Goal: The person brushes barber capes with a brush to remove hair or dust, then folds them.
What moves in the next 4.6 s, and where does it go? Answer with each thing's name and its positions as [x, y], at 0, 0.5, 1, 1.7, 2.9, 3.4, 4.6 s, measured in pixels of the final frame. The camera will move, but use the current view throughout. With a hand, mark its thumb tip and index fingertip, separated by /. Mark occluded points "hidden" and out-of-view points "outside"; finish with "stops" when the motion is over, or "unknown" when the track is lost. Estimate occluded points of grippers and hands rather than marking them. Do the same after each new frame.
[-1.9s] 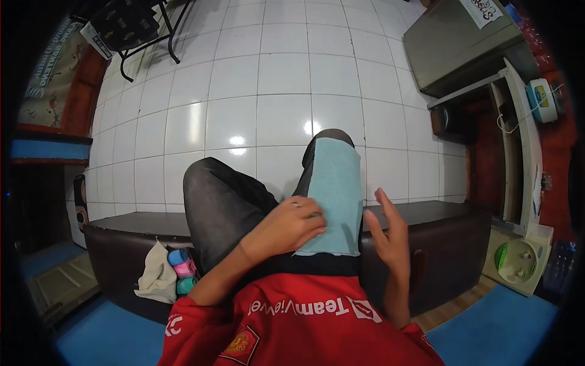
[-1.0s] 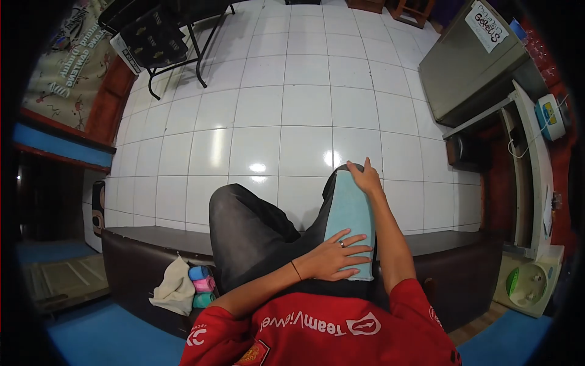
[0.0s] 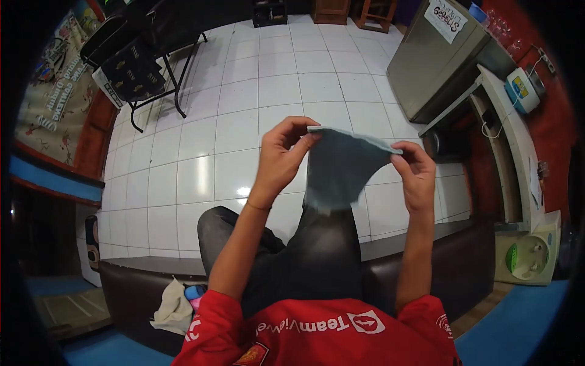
light blue towel: [343, 165] [323, 222] [326, 236] [335, 228] [331, 220] [327, 247] [329, 247]
left hand: [318, 136]/[318, 127] [293, 255]/[298, 254] [291, 281]/[298, 277] [314, 211]/[314, 208] [315, 238]/[312, 217] [305, 269]/[300, 245] [312, 218]/[310, 218]
right hand: [393, 156]/[393, 145] [367, 257]/[363, 253] [365, 280]/[360, 275] [364, 224]/[363, 218] [354, 242]/[361, 224] [356, 267]/[358, 251] [355, 225]/[353, 227]

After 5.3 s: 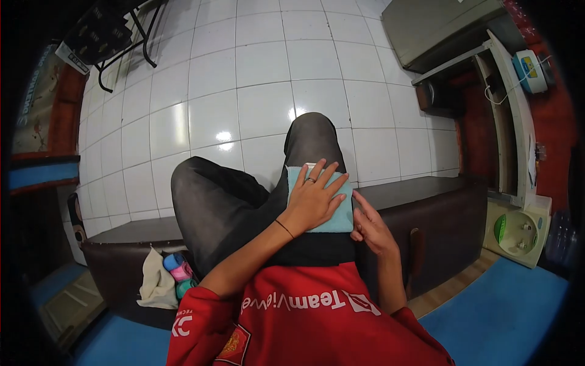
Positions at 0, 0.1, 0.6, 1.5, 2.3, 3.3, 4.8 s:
light blue towel: [321, 199] [321, 199] [320, 199] [305, 198] [314, 200] [313, 196] [312, 195]
left hand: [343, 198]/[346, 175] [345, 200]/[346, 173] [347, 183]/[342, 172] [328, 201]/[325, 171] [321, 195]/[315, 168] [309, 234]/[315, 217] [305, 234]/[316, 221]
right hand: [357, 206]/[351, 192] [355, 214]/[353, 193] [351, 223]/[346, 224] [323, 192]/[323, 170] [330, 180]/[337, 159] [320, 237]/[326, 221] [344, 216]/[341, 213]

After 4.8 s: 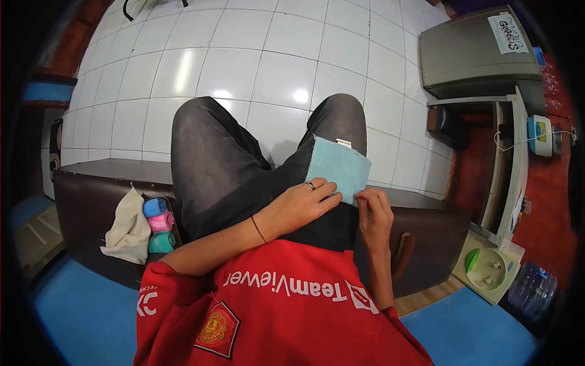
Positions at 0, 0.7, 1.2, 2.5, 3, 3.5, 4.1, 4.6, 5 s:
light blue towel: [338, 169] [340, 166] [341, 169] [348, 163] [351, 160] [359, 161] [363, 191] [159, 232] [153, 284]
left hand: [322, 208]/[338, 197] [330, 194]/[342, 183] [339, 189]/[341, 179] [343, 165]/[349, 161] [350, 171]/[354, 160] [358, 170]/[356, 152] [357, 212]/[369, 171] [195, 235]/[181, 219] [145, 290]/[145, 278]
right hand: [361, 199]/[360, 195] [349, 201]/[355, 189] [361, 191]/[364, 189] [364, 173]/[361, 165] [374, 157]/[375, 154] [383, 151]/[365, 165] [372, 192]/[370, 179] [155, 232]/[145, 214] [140, 233]/[132, 228]

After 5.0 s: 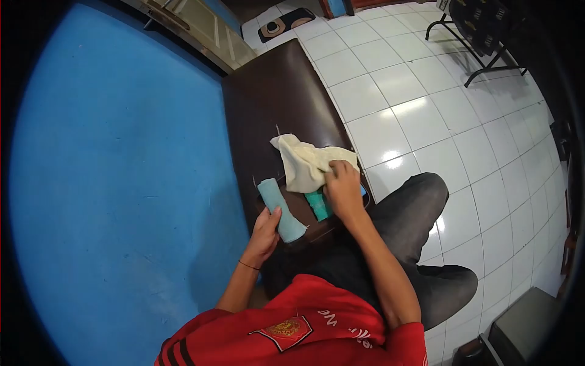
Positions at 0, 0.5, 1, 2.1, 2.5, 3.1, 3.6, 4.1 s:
light blue towel: [282, 210] [292, 203] [300, 201] [299, 196] [301, 192] [300, 191] [309, 205] [309, 205]
cream towel: [311, 163] [443, 216] [431, 225] [431, 224] [429, 224] [429, 221] [464, 263] [462, 238]
left hand: [276, 207]/[283, 200] [291, 201]/[291, 197] [300, 202]/[294, 197] [337, 210]/[315, 178] [347, 211]/[320, 173] [346, 214]/[328, 170] [468, 260]/[472, 249] [459, 222]/[457, 228]
right hand: [326, 183]/[328, 174] [479, 222]/[471, 214] [453, 232]/[445, 229] [447, 233]/[439, 232] [445, 234]/[437, 233] [451, 233]/[442, 230] [474, 274]/[480, 258] [467, 257]/[476, 258]

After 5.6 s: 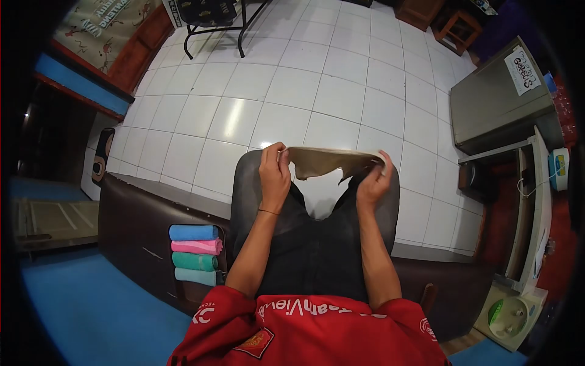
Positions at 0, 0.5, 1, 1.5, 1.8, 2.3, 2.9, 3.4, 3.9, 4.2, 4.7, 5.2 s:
cream towel: [331, 161] [324, 160] [320, 168] [317, 177] [317, 192] [317, 188] [373, 163] [371, 195] [360, 210] [359, 214] stops
wooden brush: [428, 299] [428, 299] [428, 299] [428, 299] [428, 299] [428, 299] [428, 299] [428, 299] [428, 299] [425, 297] [421, 294] [382, 254]
left hand: [287, 150]/[284, 147] [289, 157]/[288, 156] [294, 161]/[293, 159] [305, 175]/[302, 171] [313, 187]/[305, 178] [313, 188]/[305, 177] [316, 178]/[321, 170] [316, 203]/[320, 200] [292, 228]/[300, 227] [298, 240]/[307, 232] [359, 275]/[377, 255] [356, 286]/[367, 262]
right hand: [380, 162]/[381, 151] [364, 162]/[363, 148] [347, 165]/[342, 157] [328, 184]/[326, 182] [324, 185]/[326, 184] [323, 186]/[325, 183] [445, 195]/[444, 184] [398, 239]/[396, 234] [397, 271]/[391, 261] [416, 279]/[417, 267] [411, 303]/[419, 304] [384, 269]/[394, 240]

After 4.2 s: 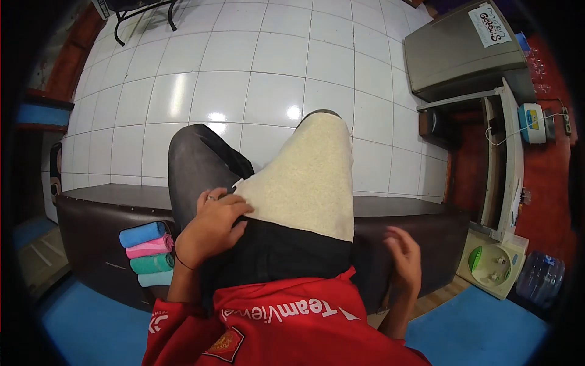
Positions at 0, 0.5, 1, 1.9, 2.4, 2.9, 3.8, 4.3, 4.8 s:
wooden brush: [400, 257] [395, 254] [341, 225] [371, 159] [364, 180] [361, 155] [311, 211] [319, 138] [332, 138]
left hand: [241, 223]/[249, 212] [320, 249]/[336, 224] [319, 262]/[326, 233] [315, 250]/[328, 231] [303, 243]/[325, 229] [313, 243]/[330, 229] [313, 255]/[312, 229] stops
right hand: [386, 243]/[386, 230] [386, 263]/[395, 263] [347, 239]/[354, 205] [376, 167]/[375, 147] [365, 191]/[369, 174] [365, 157]/[368, 141] [337, 217]/[319, 204] [342, 154]/[322, 140] [354, 154]/[336, 140]

